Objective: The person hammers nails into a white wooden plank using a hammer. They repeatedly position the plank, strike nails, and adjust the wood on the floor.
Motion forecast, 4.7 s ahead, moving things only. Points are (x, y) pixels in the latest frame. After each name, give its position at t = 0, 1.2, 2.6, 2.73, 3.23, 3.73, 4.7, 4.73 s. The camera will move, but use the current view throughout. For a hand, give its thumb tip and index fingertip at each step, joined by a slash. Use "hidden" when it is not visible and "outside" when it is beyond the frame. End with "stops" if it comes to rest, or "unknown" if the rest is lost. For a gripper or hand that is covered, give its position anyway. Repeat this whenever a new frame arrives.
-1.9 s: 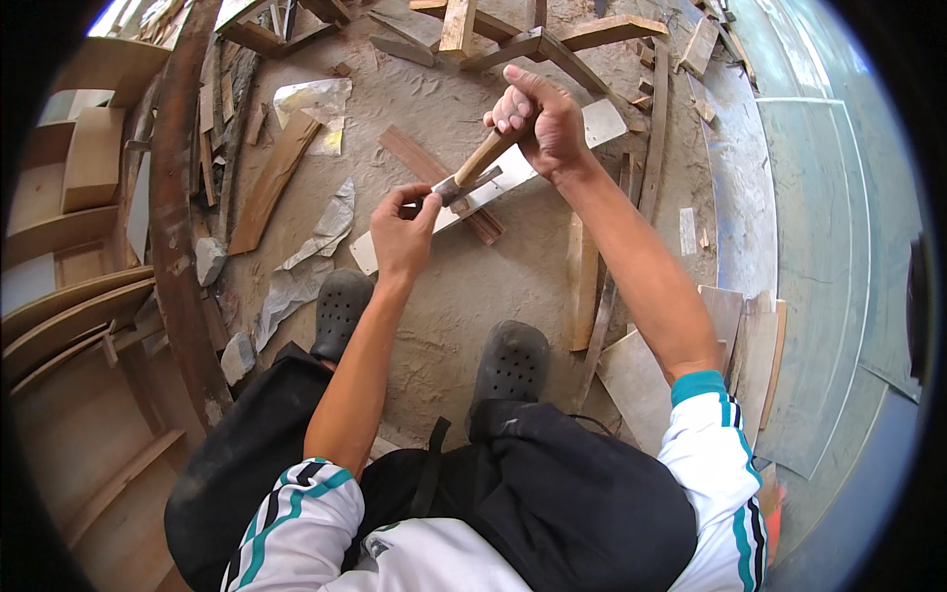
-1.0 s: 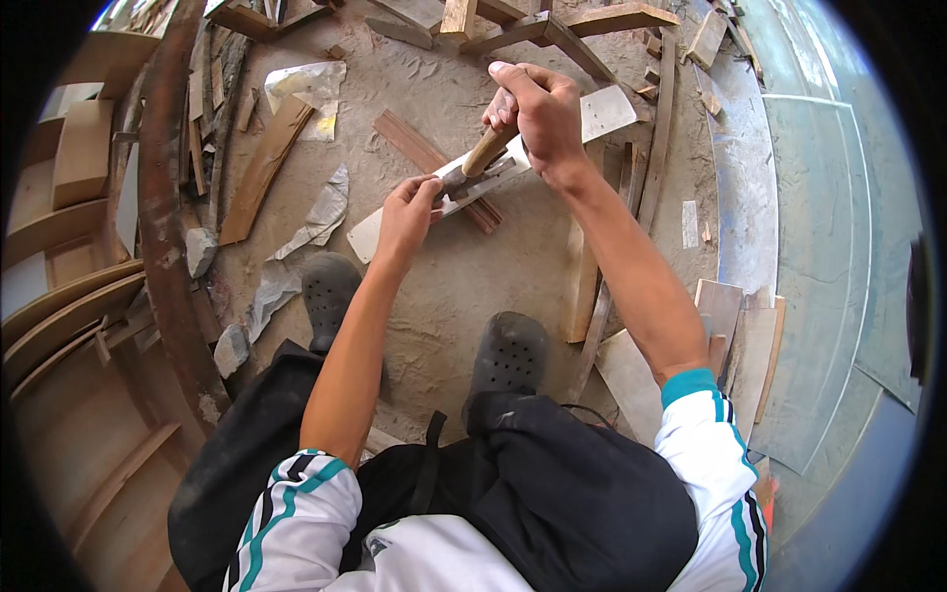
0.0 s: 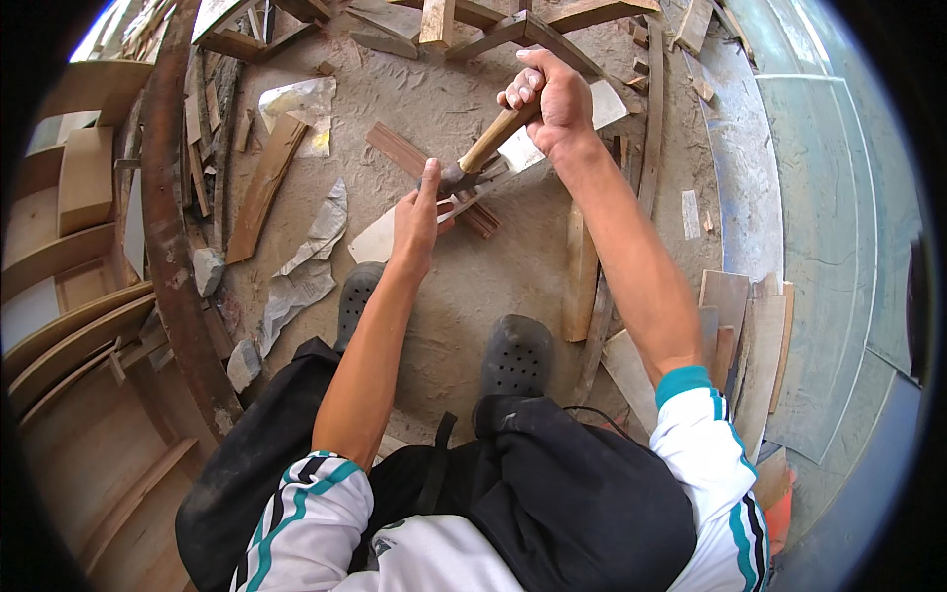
claw hammer with wooden handle: (487, 144) (506, 146) (533, 149) (525, 159) (490, 175) (482, 177) (394, 197) (389, 199)
left hand: (432, 164)/(446, 184) (560, 143)/(530, 152) (607, 150)/(586, 143) (606, 158)/(580, 163) (590, 180)/(569, 190) (564, 203)/(541, 203) (373, 200)/(390, 232) (364, 200)/(384, 231)
right hand: (519, 51)/(542, 80) (597, 292)/(624, 281) (542, 107)/(578, 106) (551, 110)/(585, 112) (558, 116)/(592, 111) (561, 119)/(594, 113) (563, 116)/(600, 107) (564, 115)/(600, 107)

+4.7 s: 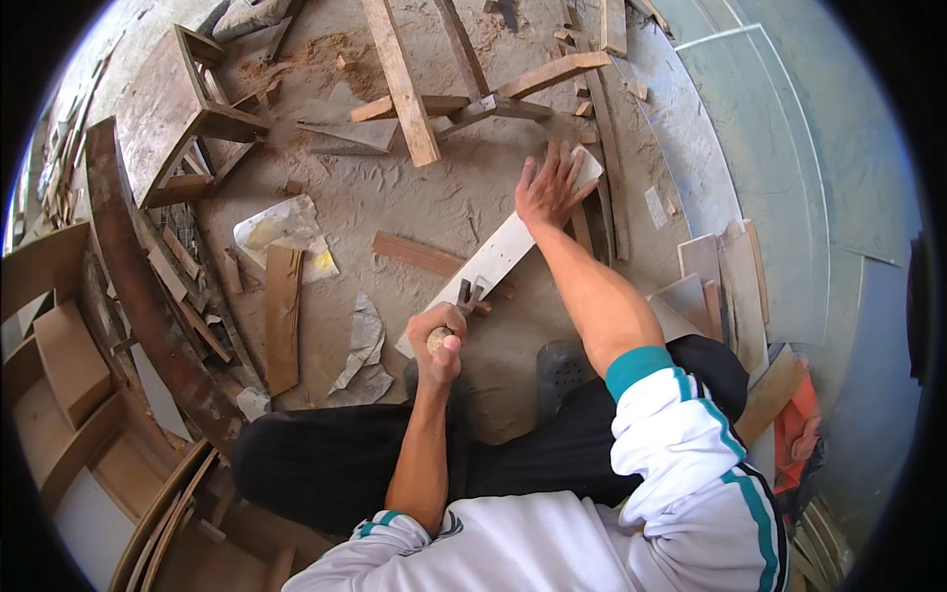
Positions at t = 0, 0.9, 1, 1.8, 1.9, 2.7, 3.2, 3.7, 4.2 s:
claw hammer with wooden handle: (453, 318) (480, 299) (481, 303) (440, 286) (451, 274) (430, 256) (449, 260) (519, 244) (555, 207)
small metal nail: hidden (581, 224) (586, 217) outside outside hidden hidden hidden hidden
left hand: (445, 335)/(451, 338) (345, 295)/(402, 296) (354, 291)/(411, 296) (340, 298)/(394, 289) (343, 293)/(396, 286) (312, 308)/(362, 303) (333, 295)/(381, 293) (427, 183)/(455, 208) (478, 168)/(489, 187)
right hand: (530, 160)/(558, 141) (579, 196)/(568, 201) (580, 190)/(579, 196) outside outside (592, 13)/(589, 15) (638, 37)/(627, 52) (522, 291)/(523, 215) (581, 250)/(571, 221)

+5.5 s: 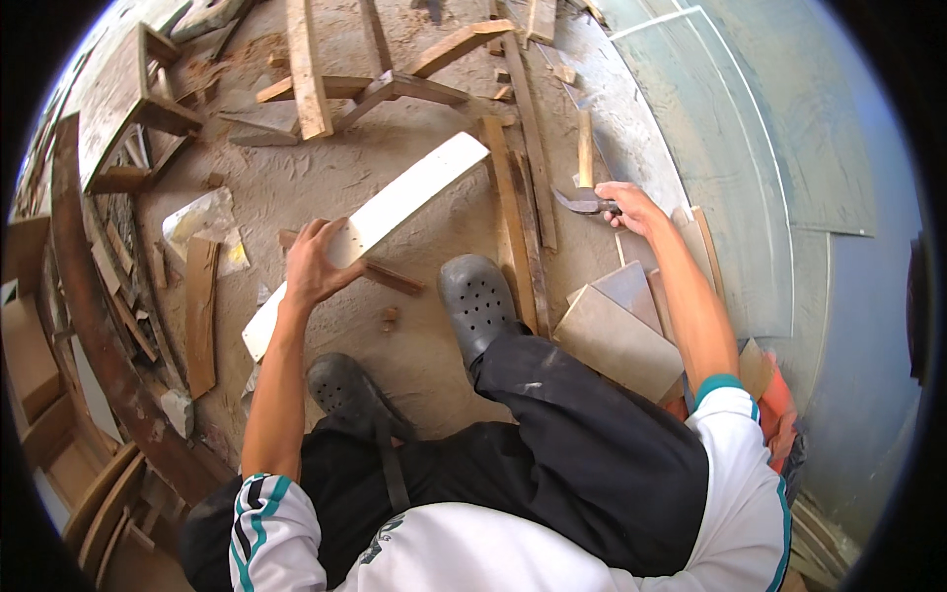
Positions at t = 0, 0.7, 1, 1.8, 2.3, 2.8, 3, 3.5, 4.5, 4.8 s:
claw hammer with wooden handle: (586, 167) (583, 174) (570, 197) stops
white wooden plank: (360, 232) (394, 210) (410, 219) (346, 154) (229, 297) (248, 278) (248, 252) (261, 219) (266, 189) (259, 197)
left hand: (361, 264)/(343, 223) (395, 245)/(374, 207) (430, 239)/(401, 199) (369, 210)/(313, 179) (234, 291)/(233, 298) (242, 283)/(255, 274) (263, 253)/(264, 265) (264, 193)/(247, 213) (264, 164)/(253, 173) (229, 205)/(226, 215)
right hand: (599, 192)/(594, 191) (580, 198)/(590, 200) (519, 224)/(538, 221) (382, 302)/(358, 284) (344, 335)/(319, 303) (361, 276)/(337, 264) (379, 249)/(354, 236) (382, 222)/(358, 203) (354, 199)/(343, 187) (334, 198)/(337, 182)

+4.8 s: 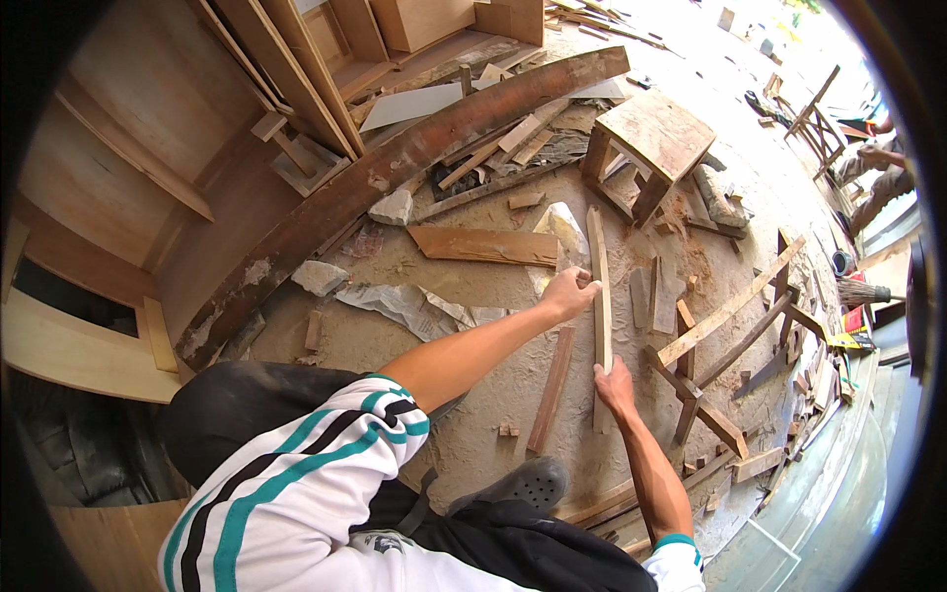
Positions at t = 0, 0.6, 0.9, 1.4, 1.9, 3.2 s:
white wooden plank: (602, 308) (606, 324) (641, 314) (756, 397) (747, 418) (595, 353)
left hand: (599, 285)/(585, 276) (536, 260)/(529, 270) (602, 286)/(597, 304) (699, 375)/(668, 346) (684, 357)/(670, 339) (535, 277)/(526, 289)
right hand: (598, 366)/(608, 363) (609, 379)/(616, 379) (634, 393)/(639, 389) (721, 445)/(716, 440) (717, 452)/(709, 453) (593, 408)/(601, 415)

